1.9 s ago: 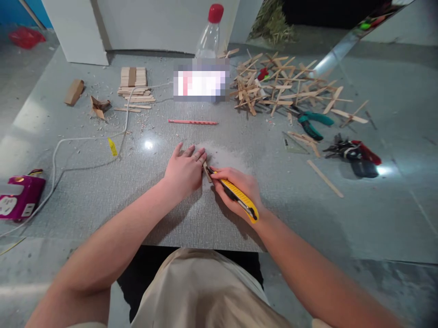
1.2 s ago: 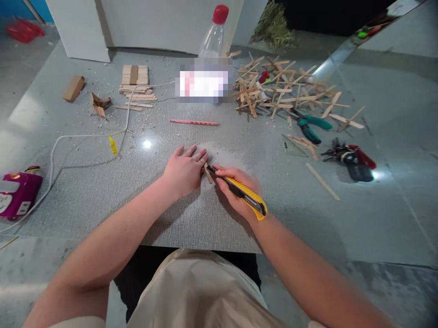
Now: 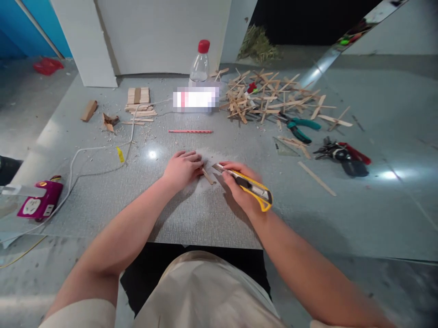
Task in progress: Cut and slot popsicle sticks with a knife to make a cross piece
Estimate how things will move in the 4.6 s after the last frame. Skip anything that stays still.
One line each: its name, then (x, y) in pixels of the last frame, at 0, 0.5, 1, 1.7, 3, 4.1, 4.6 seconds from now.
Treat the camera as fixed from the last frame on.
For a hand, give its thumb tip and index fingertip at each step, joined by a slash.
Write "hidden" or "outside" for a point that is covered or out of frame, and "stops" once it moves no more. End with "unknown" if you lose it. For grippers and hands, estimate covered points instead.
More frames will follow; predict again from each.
yellow utility knife: (245, 185) (260, 162) (255, 162) stops
short notched popsicle stick: (207, 176) (205, 164) (198, 162) (205, 161) (199, 164) (201, 164) (191, 166)
clear plastic triangle ruler: (283, 148) (283, 148) (283, 144) (283, 141) (209, 170) hidden (215, 170)
left hand: (203, 169)/(204, 168) (195, 165)/(201, 166) (197, 166)/(195, 167) (203, 167)/(199, 168) (201, 167)/(200, 162) (201, 169)/(202, 164) (190, 161)/(189, 159)
right hand: (225, 173)/(223, 171) (240, 165)/(246, 166) unknown

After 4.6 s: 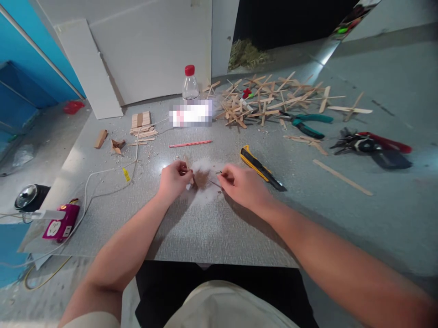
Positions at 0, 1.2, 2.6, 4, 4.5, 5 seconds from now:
short notched popsicle stick: (194, 179) (218, 177) (217, 170) (208, 158) stops
plain popsicle stick: hidden hidden (214, 161) (208, 153) (210, 154) (212, 153)
left hand: (192, 174)/(191, 172) (156, 141)/(152, 142) (226, 172)/(217, 176) (214, 166)/(212, 161) (216, 167)/(213, 162) (217, 169)/(214, 163)
right hand: (218, 176)/(220, 179) (217, 173)/(217, 166) (224, 172)/(205, 173) (223, 174)/(215, 172) (223, 174)/(214, 173) (222, 174)/(213, 165)

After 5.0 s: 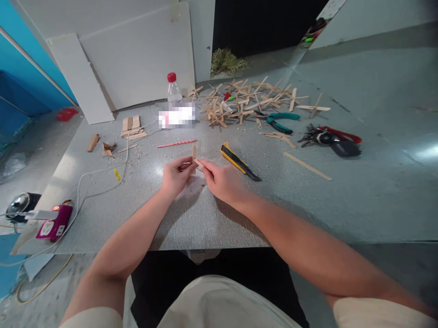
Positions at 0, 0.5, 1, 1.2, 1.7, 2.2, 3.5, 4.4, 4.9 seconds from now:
short notched popsicle stick: (194, 156) (194, 157) (196, 157) (196, 157) (195, 159) (196, 160) (199, 160) (200, 161) (204, 165)
plain popsicle stick: (194, 151) (194, 153) (197, 153) (197, 153) (195, 155) (196, 156) (200, 156) stops
right hand: (203, 169)/(196, 162) (202, 170)/(195, 163) (204, 170)/(197, 172) (204, 169)/(198, 170) (203, 170)/(195, 166) (204, 172)/(197, 170) (205, 171)/(201, 178) (206, 171)/(204, 179) (206, 160)/(210, 160)

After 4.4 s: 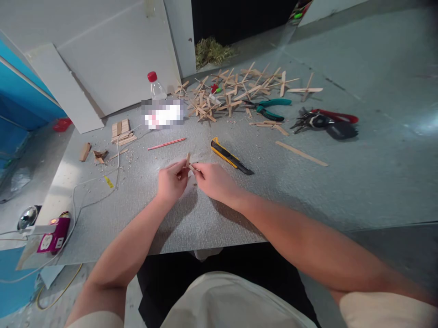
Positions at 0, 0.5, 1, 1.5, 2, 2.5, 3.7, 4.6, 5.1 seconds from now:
short notched popsicle stick: (188, 161) (192, 166) (192, 165) (189, 162) (187, 164) (188, 164) (177, 162) stops
plain popsicle stick: (189, 157) (188, 158) (187, 160) (185, 162) (183, 164) hidden (173, 160) stops
left hand: (183, 170)/(190, 163) (186, 170)/(190, 167) (190, 170)/(190, 167) (179, 164)/(178, 164) (181, 168)/(184, 162) (187, 169)/(187, 165) (185, 168)/(178, 162) (187, 170)/(183, 165) (186, 170)/(182, 166)
right hand: (195, 171)/(194, 179) (192, 160)/(197, 160) (192, 164)/(195, 166) (196, 160)/(198, 162) (191, 164)/(193, 164) (189, 165)/(191, 164) (190, 174)/(186, 173) (194, 170)/(184, 165) (195, 172)/(183, 166)

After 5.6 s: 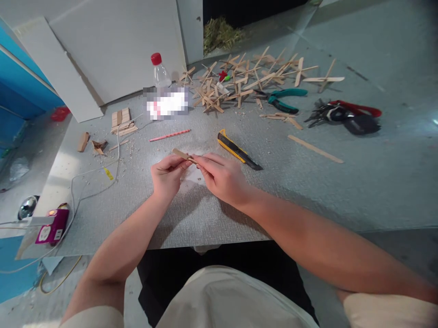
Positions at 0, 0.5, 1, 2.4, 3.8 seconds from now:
short notched popsicle stick: (183, 155) (183, 156) (185, 157) (187, 158) (202, 161)
plain popsicle stick: (179, 153) (179, 154) (182, 156) (184, 157) (201, 163)
left hand: (192, 162)/(187, 159) (193, 164)/(186, 164) (193, 164)/(190, 166) (195, 165)/(194, 164) (201, 168)/(199, 173)
right hand: (200, 166)/(187, 159) (202, 166)/(188, 158) (204, 168)/(190, 160) (204, 169)/(192, 160) (214, 147)/(210, 143)

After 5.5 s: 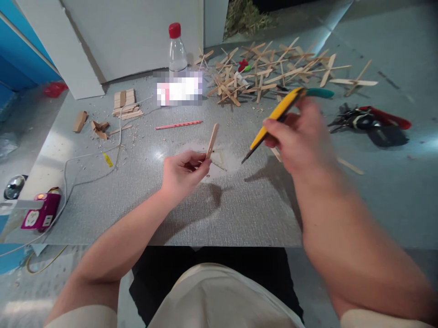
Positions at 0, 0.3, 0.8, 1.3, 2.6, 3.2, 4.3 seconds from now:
yellow utility knife: hidden (308, 113) (270, 140) hidden (228, 157) (227, 162) (234, 157)
plain popsicle stick: (211, 144) (208, 141) (210, 141) (197, 132) (200, 133) (204, 131) (186, 124)
left hand: (211, 163)/(208, 163) (207, 160)/(205, 160) (206, 159)/(206, 159) (195, 154)/(195, 155) (196, 152)/(197, 155) (195, 152)/(198, 151) (182, 142)/(183, 139)

